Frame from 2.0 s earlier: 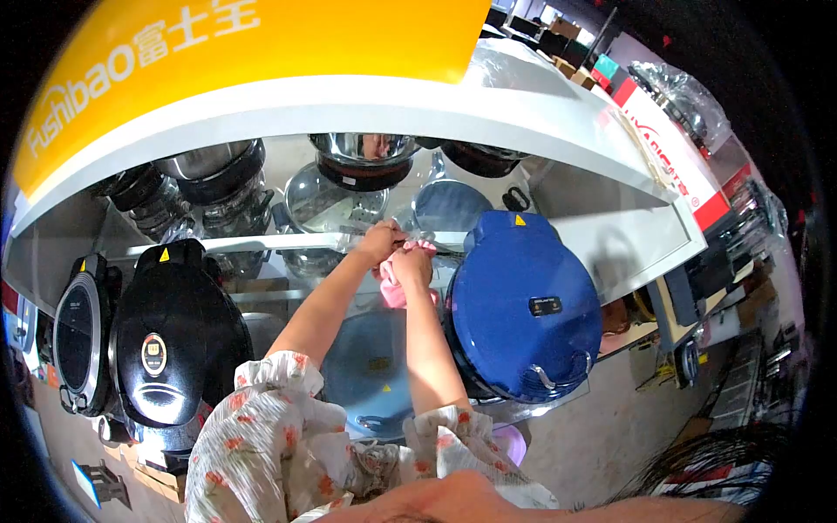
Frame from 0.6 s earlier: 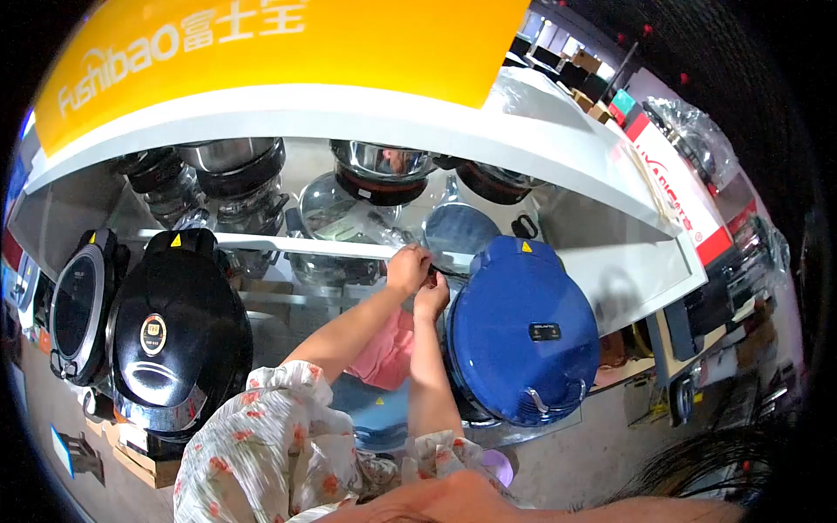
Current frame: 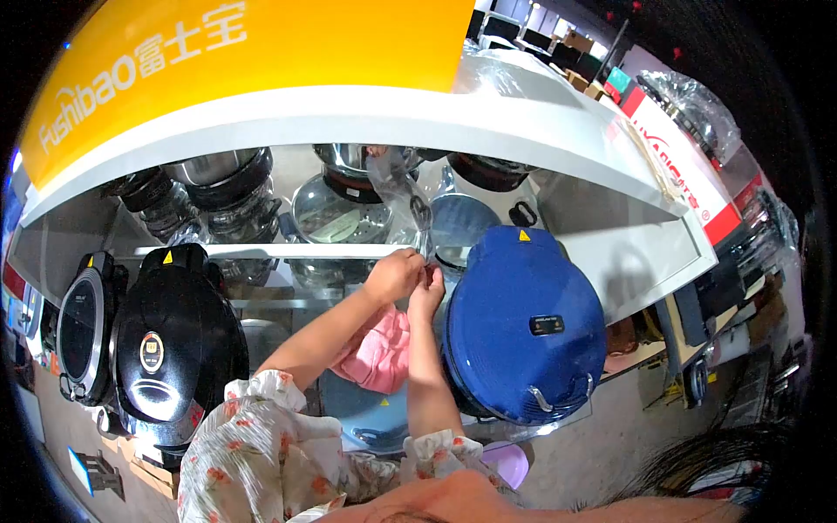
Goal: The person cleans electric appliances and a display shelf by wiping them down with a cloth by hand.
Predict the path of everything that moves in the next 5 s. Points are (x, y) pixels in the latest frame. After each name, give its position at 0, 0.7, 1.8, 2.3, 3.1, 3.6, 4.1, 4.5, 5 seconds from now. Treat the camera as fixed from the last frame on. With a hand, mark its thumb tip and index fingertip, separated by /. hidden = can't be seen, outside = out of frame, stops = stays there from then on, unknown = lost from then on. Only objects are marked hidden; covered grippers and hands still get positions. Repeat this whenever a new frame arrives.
pink cloth: (377, 350) (377, 350) (399, 274) (376, 233) (317, 288) (288, 268) (298, 264) (377, 275) (290, 266)
left hand: (419, 272)/(421, 265) (438, 256)/(432, 251) (374, 312)/(372, 294) (296, 431)/(299, 421) (282, 444)/(284, 437) (278, 452)/(278, 445) (256, 458)/(258, 449) (242, 457)/(245, 451) (253, 461)/(254, 452)
right hand: (420, 269)/(423, 261) (423, 271)/(424, 262) (377, 282)/(390, 261) (356, 250)/(369, 237) (320, 294)/(322, 278) (286, 289)/(278, 262) (295, 276)/(287, 260) (357, 280)/(358, 265) (285, 276)/(281, 265)

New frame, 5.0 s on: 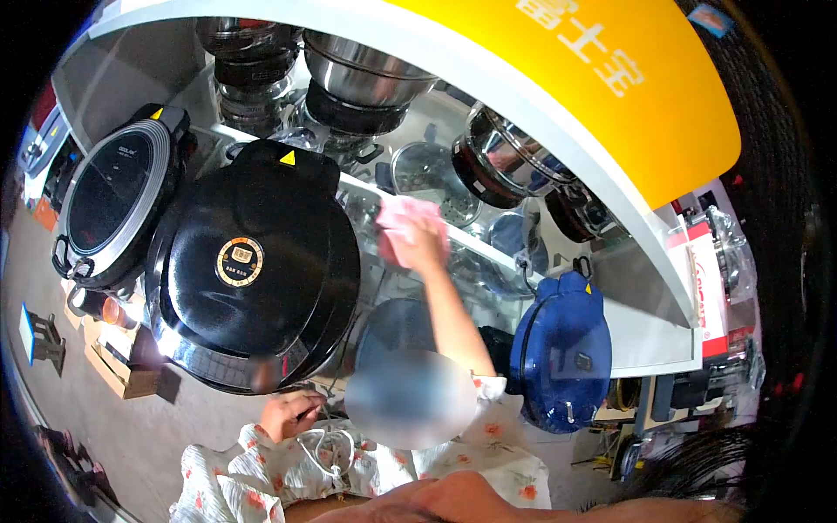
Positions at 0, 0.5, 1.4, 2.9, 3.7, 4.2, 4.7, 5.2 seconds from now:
pink cloth: (409, 226) (483, 277) (449, 258) (480, 263) (477, 356) (444, 352) (494, 402) (517, 390)
left hand: (314, 411)/(321, 402) (304, 411)/(306, 404) (323, 420)/(331, 414) (299, 408)/(306, 403) (351, 439)/(359, 431) (440, 367)/(451, 340) (496, 397)/(494, 388) (527, 408)/(525, 407)
right hand: (400, 234)/(400, 221) (463, 274)/(473, 258) (432, 262)/(440, 250) (466, 258)/(470, 248) (458, 356)/(469, 343) (500, 442)/(502, 428) (487, 470)/(485, 463) (475, 486)/(473, 479)

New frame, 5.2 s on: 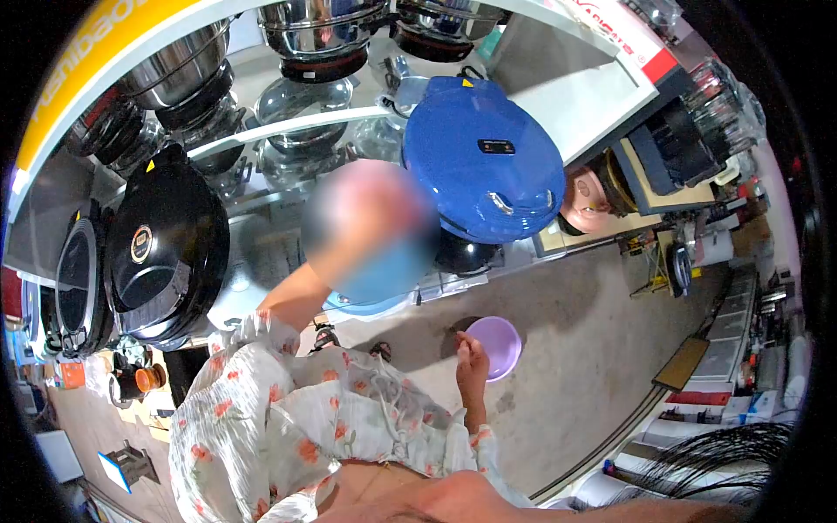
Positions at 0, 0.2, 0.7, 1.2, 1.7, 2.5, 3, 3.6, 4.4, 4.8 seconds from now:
pink cloth: (382, 199) (441, 282) (492, 266) (479, 258) (457, 263) (512, 260) (481, 261) (556, 237) (380, 253) (350, 232)
left hand: (408, 211)/(414, 214) (457, 277)/(455, 274) (499, 272)/(498, 275) (493, 288)/(509, 267) (447, 304)/(466, 282) (497, 280)/(516, 259) (467, 290)/(484, 266) (551, 261)/(560, 248) (346, 320)/(358, 296) (285, 341)/(288, 320)
right hand: (463, 344)/(459, 336) (468, 341)/(464, 333) (491, 352)/(487, 346) (490, 321)/(482, 312) (488, 267)/(478, 260) (519, 259)/(514, 252) (498, 262)/(492, 252) (561, 248)/(553, 239) (355, 278)/(362, 252) (337, 225)/(340, 200)

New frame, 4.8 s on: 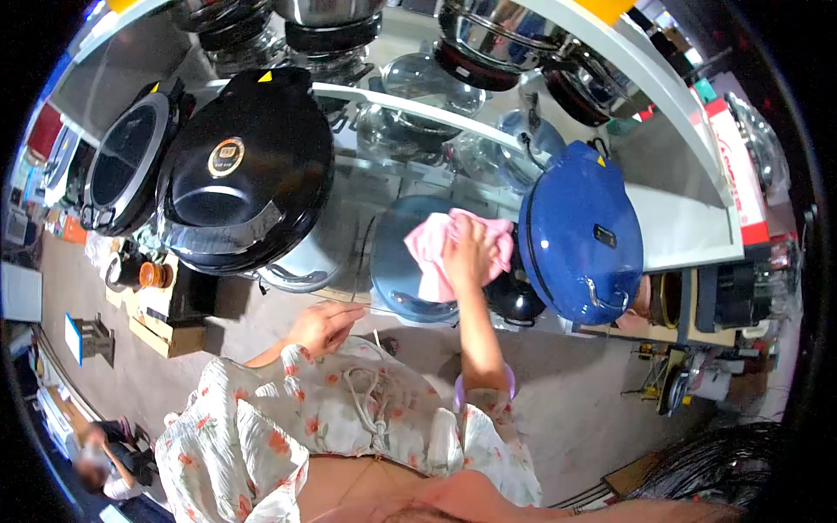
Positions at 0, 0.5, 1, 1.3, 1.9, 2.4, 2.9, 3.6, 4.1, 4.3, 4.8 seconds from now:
pink cloth: (452, 251) (441, 206) (423, 208) (355, 242) (332, 263) (463, 285) (444, 273) (494, 310) (513, 341) (464, 267) (473, 291)
left hand: (348, 329)/(363, 313) (300, 330)/(305, 318) (280, 326)/(285, 315) (293, 328)/(299, 318) (291, 331)/(298, 321) (293, 339)/(301, 332) (304, 337)/(313, 330) (322, 337)/(330, 330) (326, 341)/(333, 334) (321, 342)/(329, 336) (301, 341)/(304, 335)
right hand: (443, 238)/(457, 217) (428, 209)/(435, 185) (412, 203)/(403, 190) (357, 244)/(357, 225) (316, 303)/(304, 272) (442, 313)/(432, 285) (409, 302)/(418, 265) (474, 326)/(481, 304) (529, 352)/(532, 331) (488, 291)/(481, 262) (485, 302)/(471, 281)

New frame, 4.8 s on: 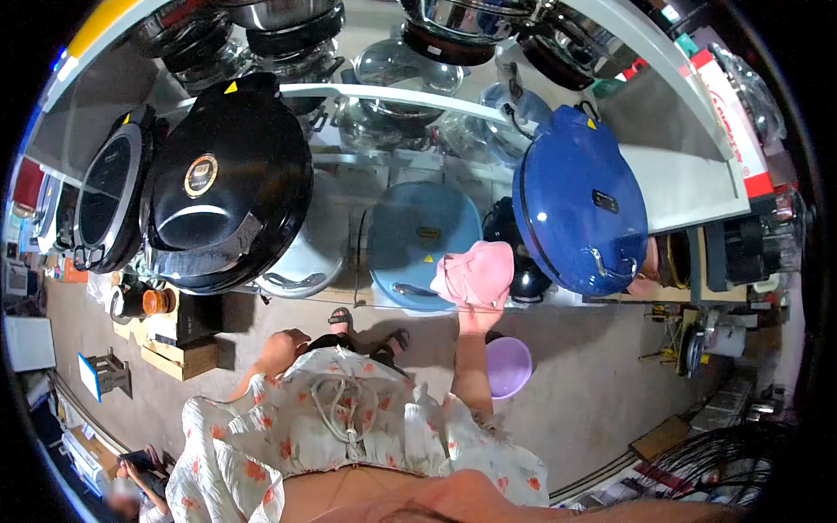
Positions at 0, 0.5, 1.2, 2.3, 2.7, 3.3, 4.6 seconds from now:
pink cloth: (473, 275) (508, 267) (500, 283) (292, 291) (402, 342) (444, 214) (332, 144)
left hand: (305, 347)/(308, 341) (313, 340)/(316, 335) (315, 355)/(318, 350) (270, 330)/(272, 322) (275, 342)/(275, 341) (256, 331)/(260, 324) (250, 339)/(251, 333)
right hand: (486, 285)/(470, 265) (525, 284)/(517, 259) (518, 295)/(502, 263) (328, 274)/(306, 265) (437, 321)/(410, 304) (420, 221)/(435, 198) (315, 168)/(324, 133)

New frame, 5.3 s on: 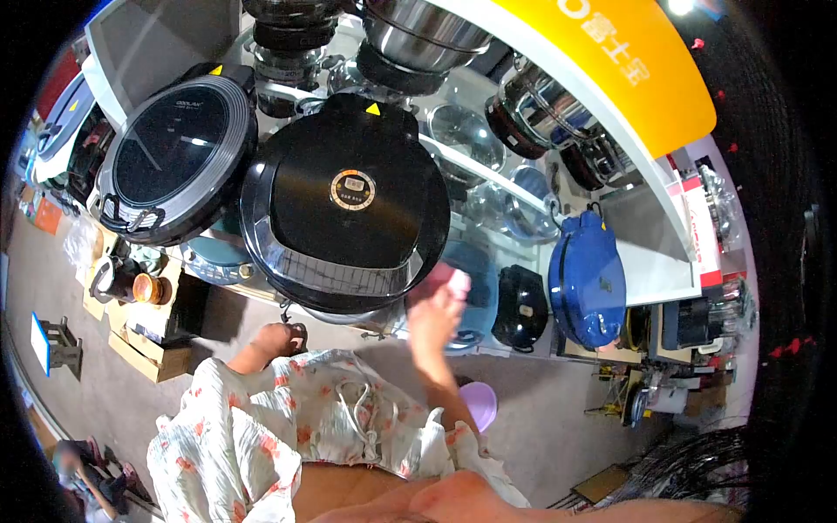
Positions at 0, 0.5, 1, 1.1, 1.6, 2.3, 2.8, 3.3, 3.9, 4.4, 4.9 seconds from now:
pink cloth: (438, 288) (474, 324) (416, 207) (417, 179) (404, 220) (342, 189) (312, 133) (277, 186) (239, 177) (270, 143) (246, 191)
left hand: (296, 346)/(296, 341) (296, 345)/(298, 342) (284, 336)/(284, 328) (282, 339)/(280, 331) (274, 331)/(272, 330) (254, 326)/(253, 321) (254, 325)/(256, 318) (254, 325)/(254, 319) (219, 309)/(222, 302) (214, 301)/(217, 291) (272, 221)/(262, 184)
right hand: (423, 303)/(431, 288) (490, 304)/(482, 285) (406, 215)/(410, 192) (406, 179)/(413, 157) (390, 237)/(392, 199) (329, 207)/(326, 169) (296, 146)/(298, 122) (268, 211)/(263, 182) (229, 202)/(230, 174) (251, 167)/(261, 142) (304, 242)/(307, 215)

